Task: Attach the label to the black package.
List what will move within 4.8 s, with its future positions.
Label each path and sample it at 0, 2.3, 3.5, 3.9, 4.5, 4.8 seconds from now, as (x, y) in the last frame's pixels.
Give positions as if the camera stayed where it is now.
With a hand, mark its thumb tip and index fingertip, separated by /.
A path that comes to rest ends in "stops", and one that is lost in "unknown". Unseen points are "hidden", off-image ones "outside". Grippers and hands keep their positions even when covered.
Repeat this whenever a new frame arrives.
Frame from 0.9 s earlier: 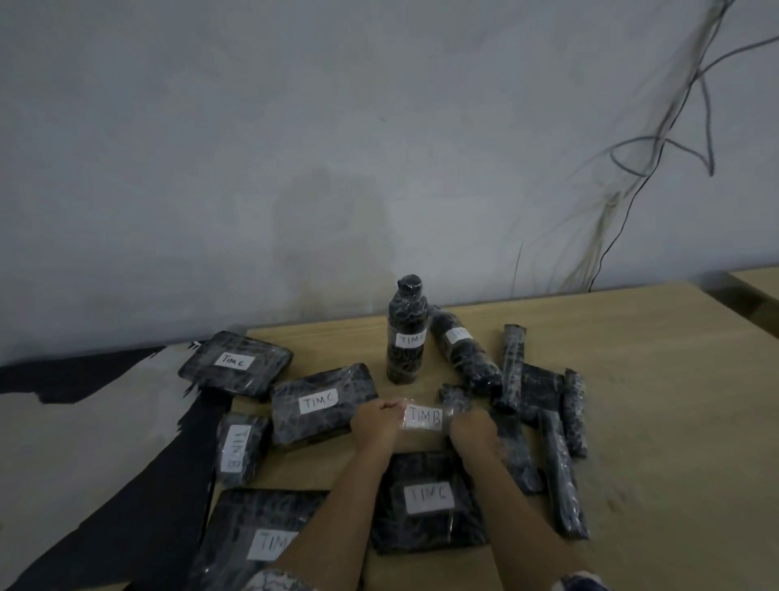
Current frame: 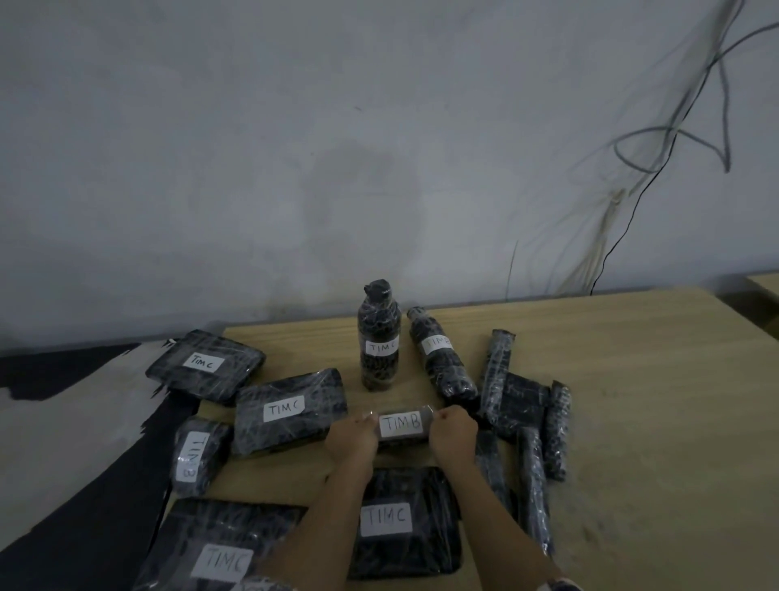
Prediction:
left hand: (370, 411)/(367, 427) (390, 421)/(382, 400) (385, 408)/(379, 423) (397, 410)/(375, 420) (377, 405)/(368, 429) (377, 403)/(368, 429)
right hand: (435, 411)/(435, 429) (422, 432)/(419, 427) (419, 405)/(423, 420) (412, 432)/(414, 440) (428, 408)/(432, 422) (430, 408)/(429, 414)

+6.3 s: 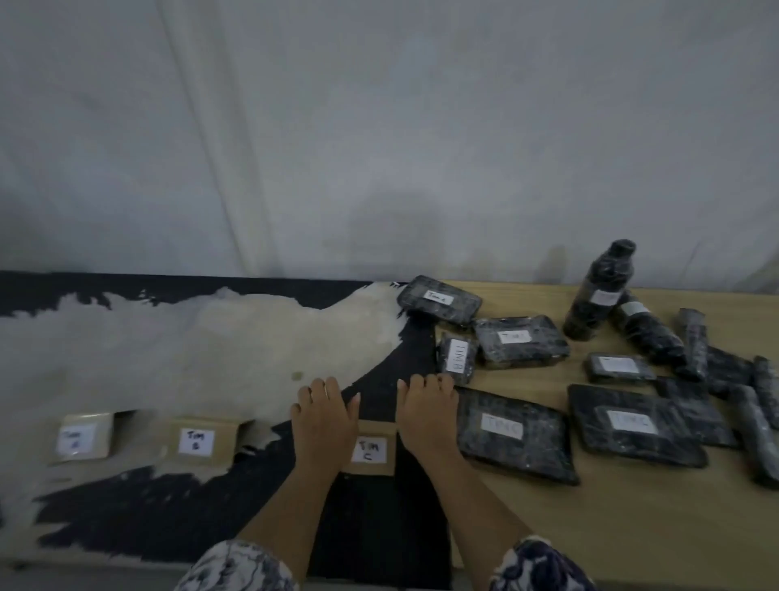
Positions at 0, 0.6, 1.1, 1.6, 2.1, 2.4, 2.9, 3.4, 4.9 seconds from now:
white TIM A label: hidden hidden outside outside outside outside outside outside (231, 340)
left hand: (352, 397)/(329, 403) (195, 375)/(173, 370) (51, 365)/(38, 379) outside outside outside outside outside (194, 336)/(201, 325)
right hand: (403, 388)/(412, 412) (227, 335)/(242, 346) (66, 349)/(81, 354) outside outside outside outside outside (255, 338)/(252, 339)

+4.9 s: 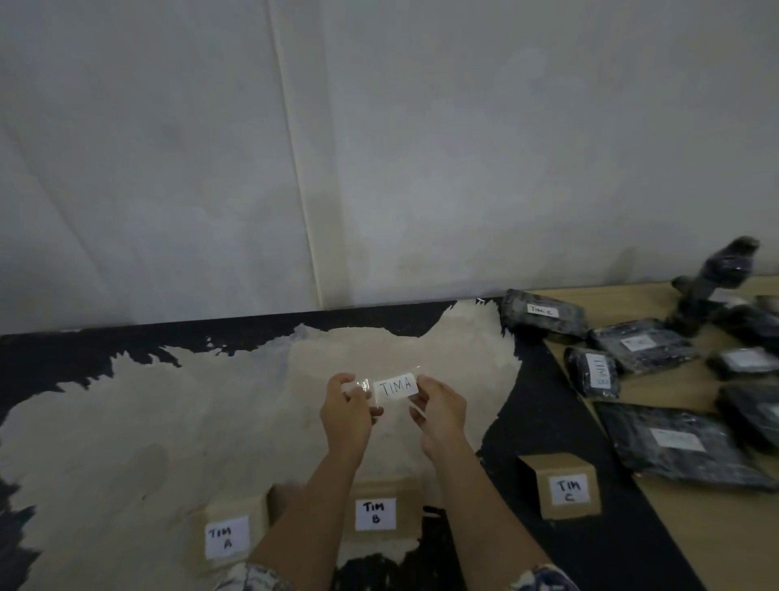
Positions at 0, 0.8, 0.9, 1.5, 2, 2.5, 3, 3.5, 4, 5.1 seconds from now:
white TIM A label: (396, 388) (595, 457) (630, 440) outside outside outside outside outside outside outside
long narrow black package: hidden (775, 329) (775, 329) (775, 329) (775, 329) (775, 329) outside (770, 337) (753, 333) (753, 336)
left hand: (354, 388)/(354, 374) (562, 462)/(524, 432) (598, 447)/(563, 423) (767, 382)/(751, 377) outside outside outside (777, 332)/(771, 341) outside/(770, 336) (768, 336)/(745, 346)
right hand: (421, 382)/(413, 383) (623, 450)/(621, 451) (659, 436)/(661, 438) outside outside outside outside outside outside outside

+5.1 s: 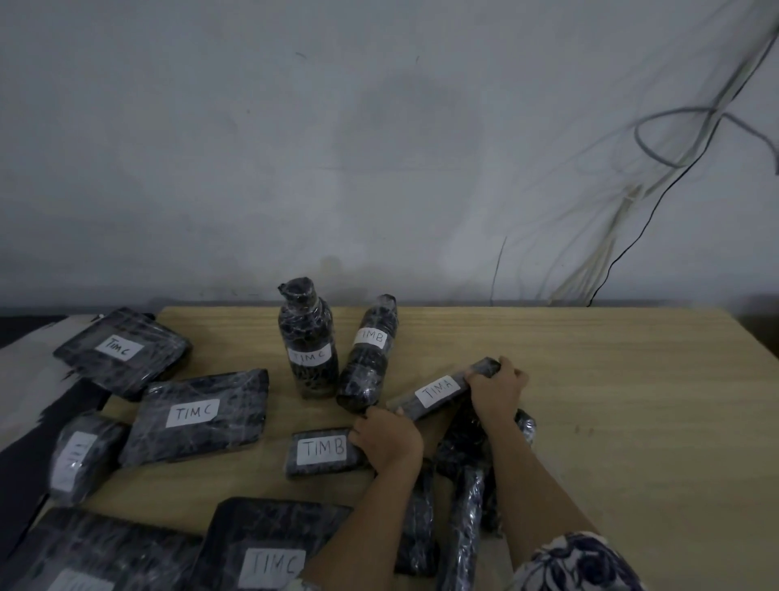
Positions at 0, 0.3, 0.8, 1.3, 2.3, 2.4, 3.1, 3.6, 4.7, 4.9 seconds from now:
white TIM A label: (437, 391) (441, 408) (443, 417) (440, 421) (435, 422) (432, 423) (435, 423) (437, 424) (420, 399) (420, 399)
long narrow black package: (437, 392) (444, 407) (443, 418) (440, 421) (436, 421) (435, 422) (438, 422) (440, 424) (428, 392) (428, 392)
left hand: (393, 409)/(375, 417) (399, 425)/(386, 410) (440, 457)/(422, 441) (437, 429)/(425, 392) (420, 423)/(411, 416) (413, 422)/(410, 412) (408, 433)/(406, 416) (404, 432)/(409, 408) (389, 434)/(383, 392) (396, 483)/(389, 434)
right hand: (473, 372)/(502, 359) (477, 391)/(504, 384) (457, 411)/(450, 389) (451, 412)/(453, 394) (459, 398)/(459, 406) (446, 406)/(457, 400) (458, 399)/(460, 401) (468, 422)/(458, 402) (433, 427)/(428, 416) (441, 428)/(433, 430)

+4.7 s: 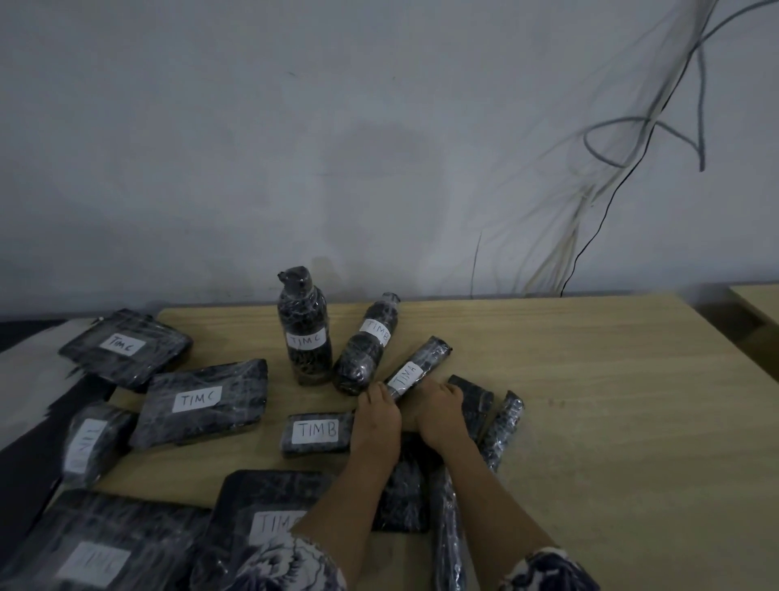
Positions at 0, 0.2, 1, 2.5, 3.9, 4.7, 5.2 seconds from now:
left hand: (380, 411)/(374, 374) (388, 455)/(381, 411) (80, 512)/(75, 466) outside outside outside outside
right hand: (420, 403)/(416, 396) (428, 403)/(420, 405) (151, 496)/(170, 466) outside outside outside outside

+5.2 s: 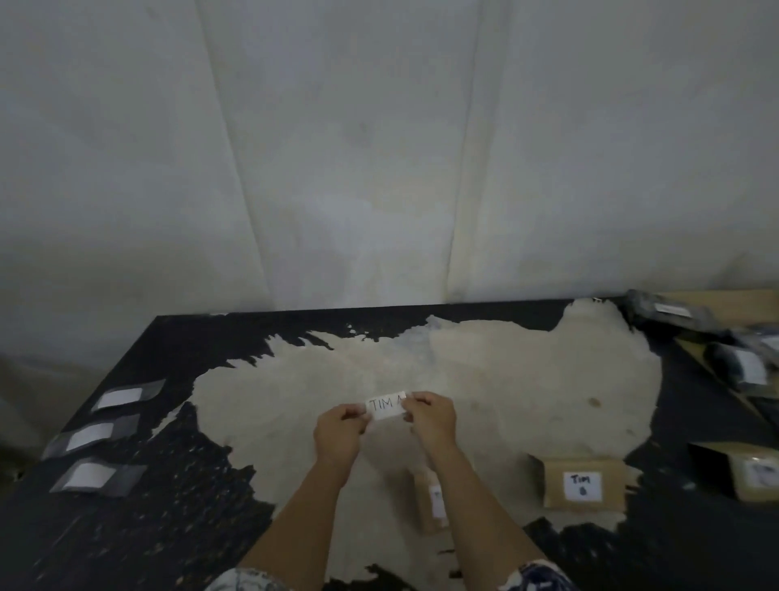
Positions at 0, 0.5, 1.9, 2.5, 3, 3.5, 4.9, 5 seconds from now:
white TIM A label: (386, 406) (574, 367) outside outside outside outside outside outside
left hand: (367, 419)/(368, 415) (518, 376)/(520, 373) outside outside unknown
right hand: (403, 401)/(400, 404) (569, 373)/(571, 374) outside outside outside outside stops

